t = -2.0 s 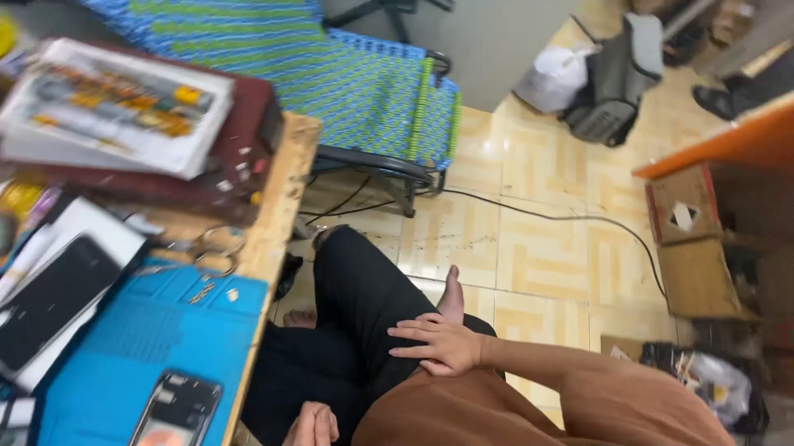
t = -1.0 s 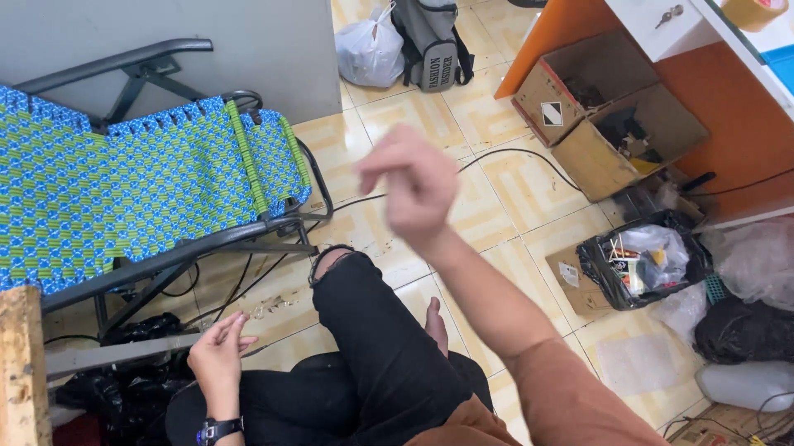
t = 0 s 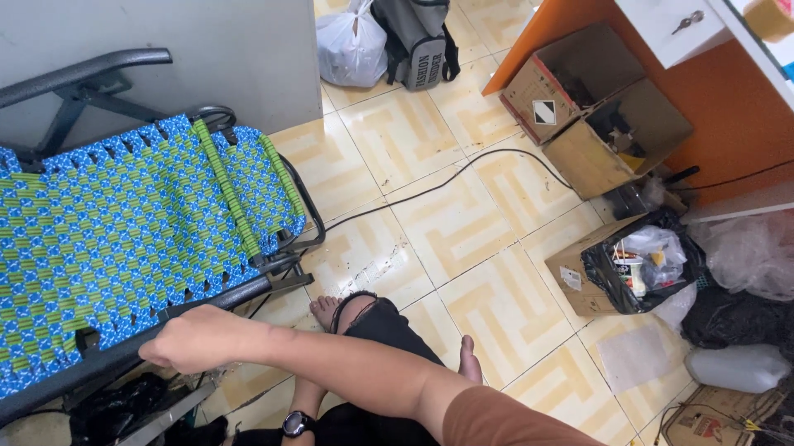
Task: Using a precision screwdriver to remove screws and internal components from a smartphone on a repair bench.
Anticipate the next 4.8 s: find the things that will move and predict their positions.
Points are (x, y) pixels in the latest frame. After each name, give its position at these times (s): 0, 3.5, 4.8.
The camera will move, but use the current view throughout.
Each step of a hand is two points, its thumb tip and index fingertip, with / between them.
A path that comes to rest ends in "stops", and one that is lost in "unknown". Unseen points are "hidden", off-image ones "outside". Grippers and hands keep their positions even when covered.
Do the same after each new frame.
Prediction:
left hand: (331, 410)/(333, 414) (268, 371)/(262, 357) outside
right hand: (183, 347)/(180, 358) (173, 344)/(159, 337) outside

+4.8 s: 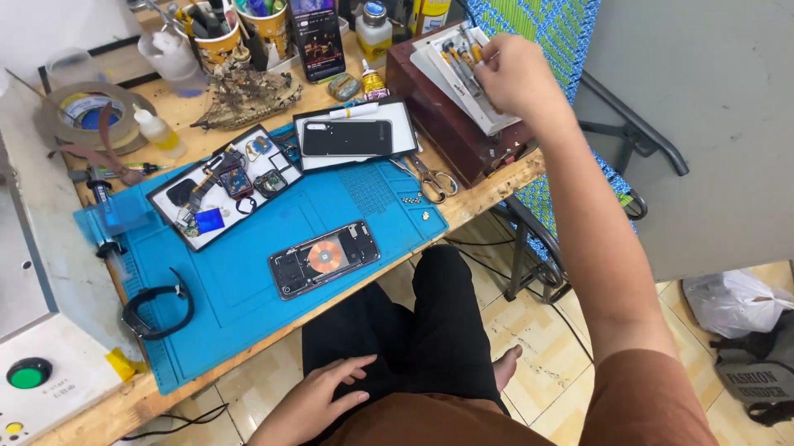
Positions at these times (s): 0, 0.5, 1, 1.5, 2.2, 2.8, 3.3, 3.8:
yellow precision screwdriver: hidden hidden hidden hidden (495, 26) (343, 114) (353, 142) (373, 127)
white box tray holding a black phone back cover: (354, 135) (354, 135) (354, 135) (354, 135) (354, 135) (342, 141) (343, 165) (350, 174)
left hand: (367, 394)/(376, 356) (334, 296)/(347, 264) (318, 237)/(320, 211) (317, 236)/(322, 222) (339, 286)/(340, 225) (333, 285)/(341, 230) stops
right hand: (479, 68)/(481, 66) (493, 60)/(491, 62) (493, 71)/(495, 72) (483, 92)/(497, 82) (501, 40)/(514, 64) (355, 174)/(355, 129) (333, 190)/(370, 156) (383, 157)/(389, 141)

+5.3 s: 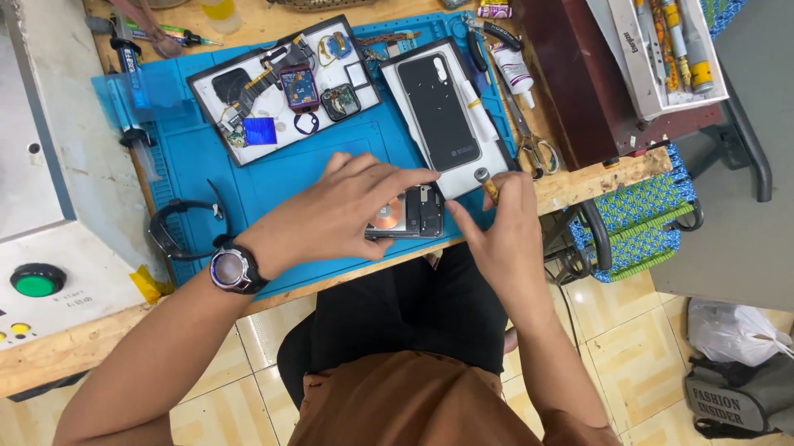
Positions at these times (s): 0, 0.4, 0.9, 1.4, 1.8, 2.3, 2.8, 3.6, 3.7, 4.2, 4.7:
yellow precision screwdriver: (493, 191) (476, 223) (403, 211) (410, 196) (372, 202) (528, 82) (488, 56) (478, 152) (479, 154) (483, 167) (466, 154)
opened smartphone with copper coil: (392, 213) (383, 210) (376, 208) (383, 193) (358, 190) stops
left hand: (387, 242)/(433, 180) (377, 230)/(426, 164) (303, 95)/(281, 60) (286, 85)/(249, 56) (288, 90)/(250, 54) (312, 106)/(294, 67) (342, 115)/(328, 87) (410, 200)/(407, 180) (408, 200)/(406, 181) (406, 194)/(404, 183) (374, 183)/(366, 141)
right hand: (453, 204)/(490, 209) (439, 238)/(476, 231) (393, 243)/(422, 223) (390, 235)/(417, 210) (337, 224)/(378, 227) (494, 104)/(502, 87) (462, 79)/(476, 57) (449, 164)/(540, 114) (450, 166)/(544, 117) (439, 172)/(551, 146) (429, 157)/(522, 127)

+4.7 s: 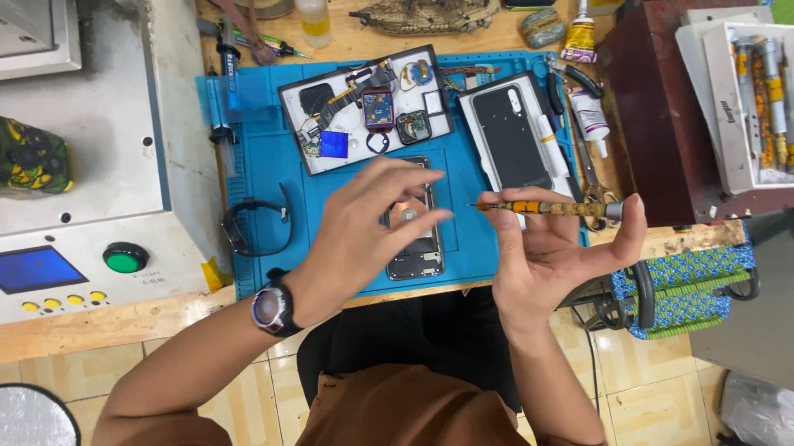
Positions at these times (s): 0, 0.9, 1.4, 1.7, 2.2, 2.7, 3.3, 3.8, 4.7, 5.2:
yellow precision screwdriver: (546, 208) (477, 141) (488, 137) (492, 129) (493, 131) (474, 125) (455, 143) (449, 148) (449, 153) (526, 125)
left hand: (440, 216)/(439, 174) (434, 242)/(417, 182) (440, 233)/(425, 173) (444, 231)/(431, 166) (449, 223)/(429, 167) (452, 236)/(427, 174) (448, 235)/(426, 176) (447, 242)/(422, 177) (440, 250)/(422, 174) (433, 252)/(427, 180)
right hand: (501, 201)/(618, 198) (464, 152)/(502, 118) (471, 150)/(511, 109) (473, 148)/(518, 101) (474, 153)/(516, 97) (460, 148)/(489, 92) (447, 163)/(471, 120) (453, 166)/(465, 131) (438, 166)/(452, 141) (490, 147)/(545, 89)

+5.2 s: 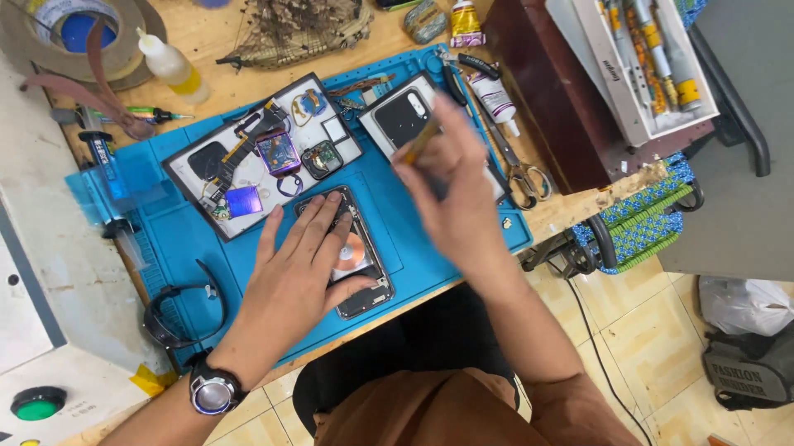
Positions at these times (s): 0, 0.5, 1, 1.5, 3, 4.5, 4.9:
yellow precision screwdriver: (422, 141) (457, 85) (394, 222) (382, 232) (352, 257) (384, 204) (372, 227)
left hand: (376, 284)/(348, 215) (369, 287)/(349, 226) (343, 305)/(319, 269) (323, 295)/(307, 276) (328, 290)/(315, 265) (323, 277)/(309, 260) (327, 282)/(328, 260)
right hand: (396, 169)/(425, 105) (439, 119)/(471, 44) (376, 243)/(436, 164) (353, 256)/(435, 181) (337, 256)/(368, 252) (364, 218)/(403, 164) (351, 247)/(388, 193)

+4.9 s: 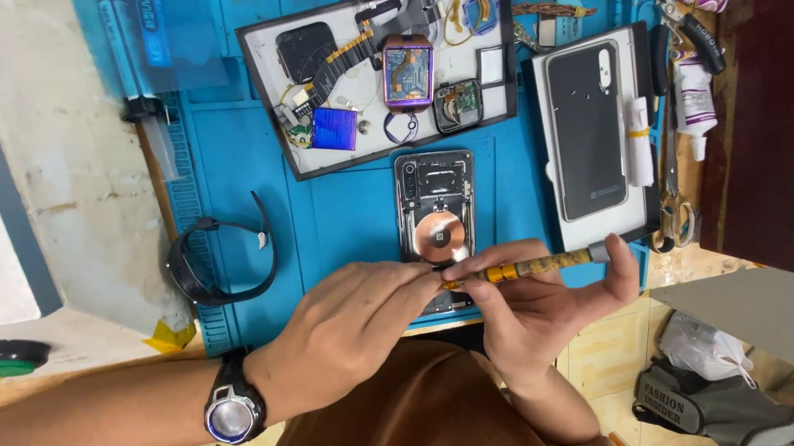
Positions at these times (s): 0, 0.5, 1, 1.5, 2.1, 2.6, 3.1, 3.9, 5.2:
yellow precision screwdriver: (528, 268) (590, 247) (544, 200) (539, 196) (514, 218) hidden hidden (569, 285) (555, 278)
left hand: (429, 308)/(438, 280) (422, 307)/(430, 275) (433, 291)/(425, 282) (433, 289)/(425, 279) (432, 282)/(424, 282) (470, 207)/(467, 205) (633, 152)/(613, 143) (526, 435)/(530, 285) (424, 289)/(431, 251)
right hand: (472, 270)/(593, 244) (553, 255)/(688, 206) (508, 196)/(601, 189) (505, 193)/(594, 184) (483, 209)/(543, 222) (513, 262)/(558, 241) (530, 292)/(567, 289) (540, 288)/(598, 265) (554, 305)/(568, 265)

